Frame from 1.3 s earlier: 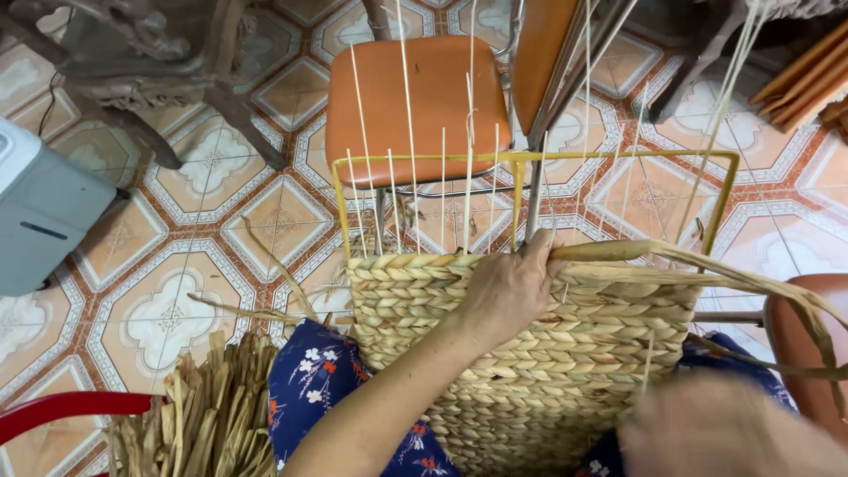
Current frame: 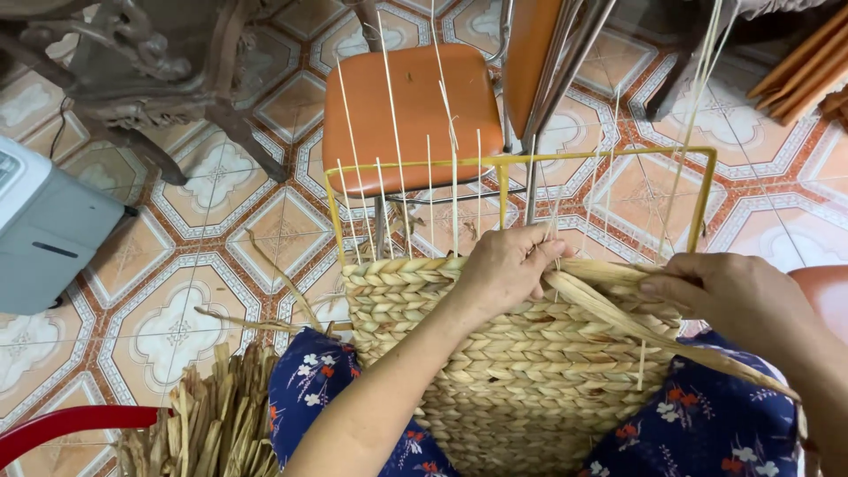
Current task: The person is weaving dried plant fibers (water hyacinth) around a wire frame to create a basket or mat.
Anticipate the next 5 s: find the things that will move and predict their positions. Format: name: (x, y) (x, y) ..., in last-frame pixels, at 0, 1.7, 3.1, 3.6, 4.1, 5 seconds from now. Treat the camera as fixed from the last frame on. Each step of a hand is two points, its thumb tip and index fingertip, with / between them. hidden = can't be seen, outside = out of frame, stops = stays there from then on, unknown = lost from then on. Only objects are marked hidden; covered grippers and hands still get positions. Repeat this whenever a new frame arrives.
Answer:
woven panel on wire frame: (510, 342) (512, 342) (515, 347) (523, 338) stops
dried water hyacinth strand: (636, 277) (711, 265) (647, 314) (708, 318) (731, 318) (748, 176)
dried water hyacinth strand: (662, 342) (710, 227) (647, 284) (718, 285) (723, 271) (645, 265)
left hand: (565, 250)/(567, 256) (566, 251)/(562, 248) (589, 262)/(596, 258) (595, 241)/(601, 249) (596, 251)/(582, 224) (610, 248)/(593, 247)
right hand: (640, 285)/(660, 285) (699, 403)/(671, 353) (667, 310)/(671, 258) (786, 335)/(779, 321) unknown

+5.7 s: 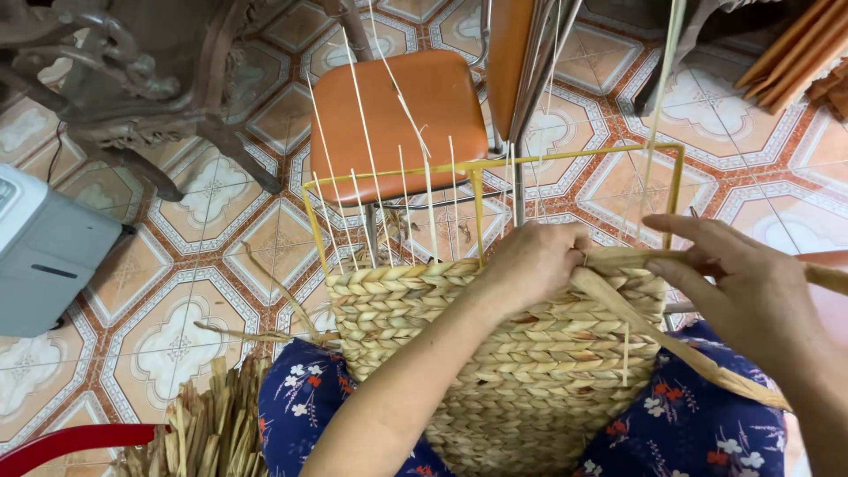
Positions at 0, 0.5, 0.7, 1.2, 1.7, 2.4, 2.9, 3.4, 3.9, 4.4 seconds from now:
dried water hyacinth strand: (662, 261) (666, 273) (692, 282) (622, 268) (640, 306) (669, 323) (660, 318) (690, 226) (742, 212) (674, 268)
dried water hyacinth strand: (669, 344) (673, 348) (604, 314) (675, 191) (695, 202) (677, 267) (686, 278) (685, 276) (671, 298) (672, 312)
left hand: (586, 256)/(585, 251) (557, 244)/(553, 237) (589, 246)/(580, 238) (604, 252)/(585, 249) (600, 242)/(590, 242) (599, 234)/(606, 242) (614, 267)/(603, 239) (651, 270)/(627, 267) (614, 264)/(618, 251) (641, 263)/(645, 263)
right hand: (657, 272)/(652, 234) (683, 273)/(694, 262) (629, 349)/(631, 315) (653, 269)/(647, 244) (723, 236)/(697, 238) (725, 284)/(733, 290) (717, 336)/(717, 312) (703, 254)/(703, 235) (701, 227)/(685, 225) (698, 271)/(700, 240)

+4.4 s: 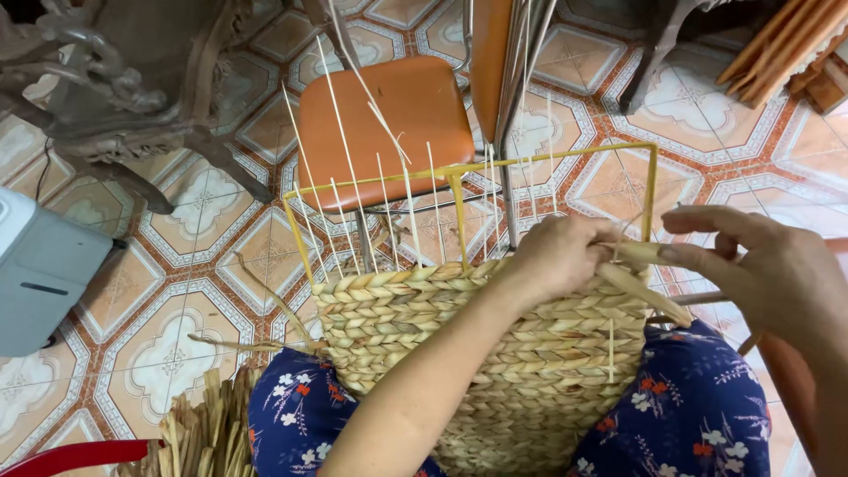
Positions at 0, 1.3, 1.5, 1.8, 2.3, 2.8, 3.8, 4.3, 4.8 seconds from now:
dried water hyacinth strand: (645, 252) (675, 263) (669, 262) (660, 262) (670, 270) (687, 275) (641, 308) (632, 311) (652, 323)
dried water hyacinth strand: (645, 294) (659, 217) (619, 169) (618, 152) (698, 197) (754, 233) (641, 239) (626, 229) (609, 163)
left hand: (614, 249)/(619, 249) (645, 263)/(623, 264) (628, 266)/(615, 266) (623, 230)/(616, 218) (629, 234)/(633, 238) (663, 252)/(653, 221) (651, 249)/(644, 236) (613, 225)/(599, 215) (637, 234)/(620, 225)
right hand: (667, 253)/(669, 225) (682, 197)/(701, 187) (628, 210)/(628, 196) (682, 184)/(665, 169) (727, 192)/(704, 193) outside/(809, 214) (647, 239)/(644, 229) (659, 252)/(633, 231) (650, 249)/(632, 230)

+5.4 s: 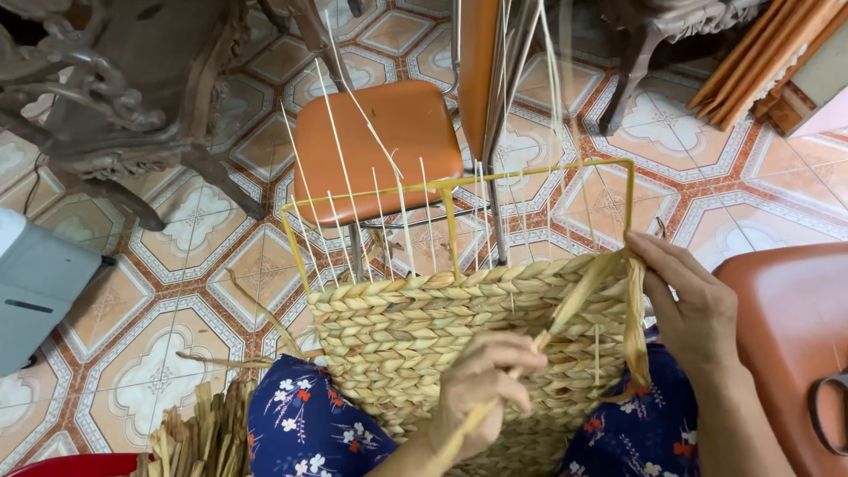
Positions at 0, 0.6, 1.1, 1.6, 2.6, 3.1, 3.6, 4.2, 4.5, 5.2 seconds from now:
dried water hyacinth strand: (635, 325) (634, 245) (502, 189) (430, 205) (425, 228) (373, 263) (440, 279) (523, 299) (459, 382) (531, 277)
dried water hyacinth strand: (537, 347) (548, 370) (566, 371) (566, 372) (565, 254) (464, 175) (549, 216) (402, 231) (375, 270) (377, 283)
left hand: (525, 380)/(530, 401) (604, 238)/(596, 238) (561, 261)/(548, 215) (563, 287)/(533, 235) (550, 260)/(548, 255) (537, 216)/(522, 212) (575, 222)/(586, 230) (521, 277)/(503, 254) (521, 279)/(537, 256) (557, 236)/(552, 229)
right hand: (642, 268)/(634, 235) (616, 230)/(609, 226) (598, 245)/(587, 232) (602, 239)/(601, 224) (574, 248)/(578, 243) (574, 242)/(579, 233) (580, 239)/(578, 237) (569, 240)/(573, 234) (593, 235)/(587, 223) (571, 238)/(564, 231)

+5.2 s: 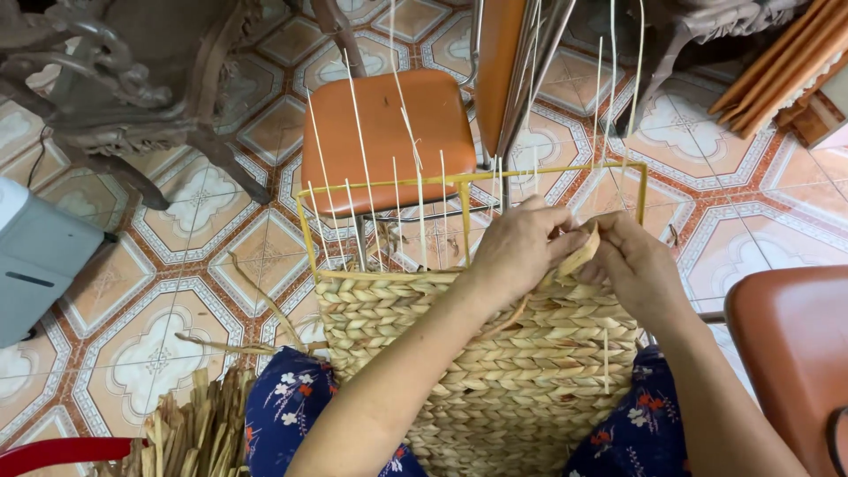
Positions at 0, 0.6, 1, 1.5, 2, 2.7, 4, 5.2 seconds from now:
dried water hyacinth strand: (550, 278) (525, 346) (569, 277) (444, 190) (472, 151) (427, 201) (497, 234) (511, 263)
dried water hyacinth strand: (391, 277) (425, 235) (416, 305) (416, 305) hidden hidden (481, 367) (531, 150)
left hand: (582, 237)/(576, 229) (530, 271)/(522, 240) (543, 297)/(544, 260) (556, 266)/(536, 249) (566, 272)/(567, 260) (495, 294)/(510, 258) (522, 261)/(529, 266) (475, 234)/(495, 255)
right hand: (595, 240)/(587, 232) (568, 257)/(569, 241) (590, 241)/(593, 230) (557, 253)/(559, 243) (564, 246)/(556, 239) (573, 243)/(568, 234) (537, 245)/(531, 236) (522, 258)/(523, 244)

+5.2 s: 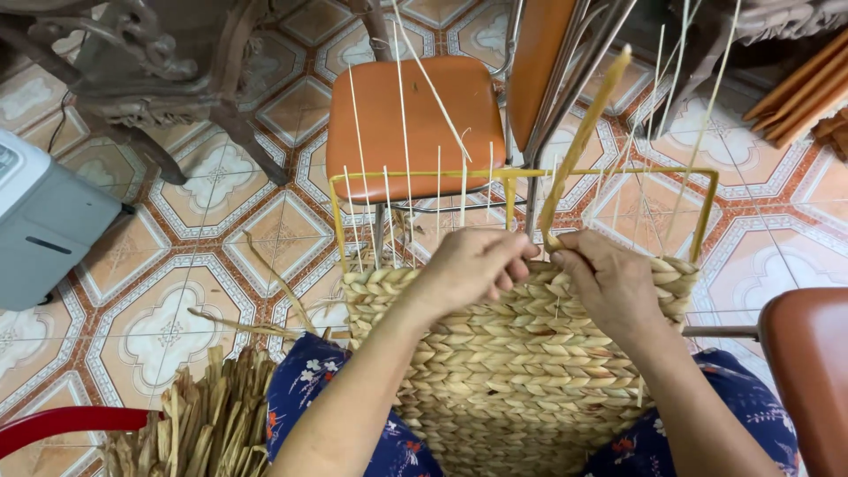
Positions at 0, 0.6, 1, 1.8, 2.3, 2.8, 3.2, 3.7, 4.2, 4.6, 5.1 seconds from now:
dried water hyacinth strand: (546, 260) (531, 279) (521, 291) (490, 205) (539, 278) (487, 264) (499, 265) (490, 294) (481, 324) stops
dried water hyacinth strand: (579, 143) (575, 240) (500, 264) (389, 283) (494, 374) (480, 325) (483, 280) (488, 218) (535, 171) (490, 227) (424, 256)
left hand: (515, 226)/(532, 250) (552, 288)/(558, 263) (498, 268)/(478, 265) (520, 263)/(510, 255) (539, 290)/(547, 268) (479, 274)/(471, 255) (480, 273)/(476, 274) (485, 281)/(487, 267) (493, 222)/(490, 206) (485, 251)/(473, 238) (421, 243)/(377, 215)
right hand: (558, 255)/(560, 241) (558, 251)/(546, 240) (552, 251)/(555, 242) (545, 253)/(546, 242) (538, 253)/(534, 240) (534, 249)/(537, 244) (526, 260)/(521, 242) (525, 242)/(538, 223) (516, 243)/(519, 224) (522, 248)/(523, 223) (577, 326)/(555, 297)

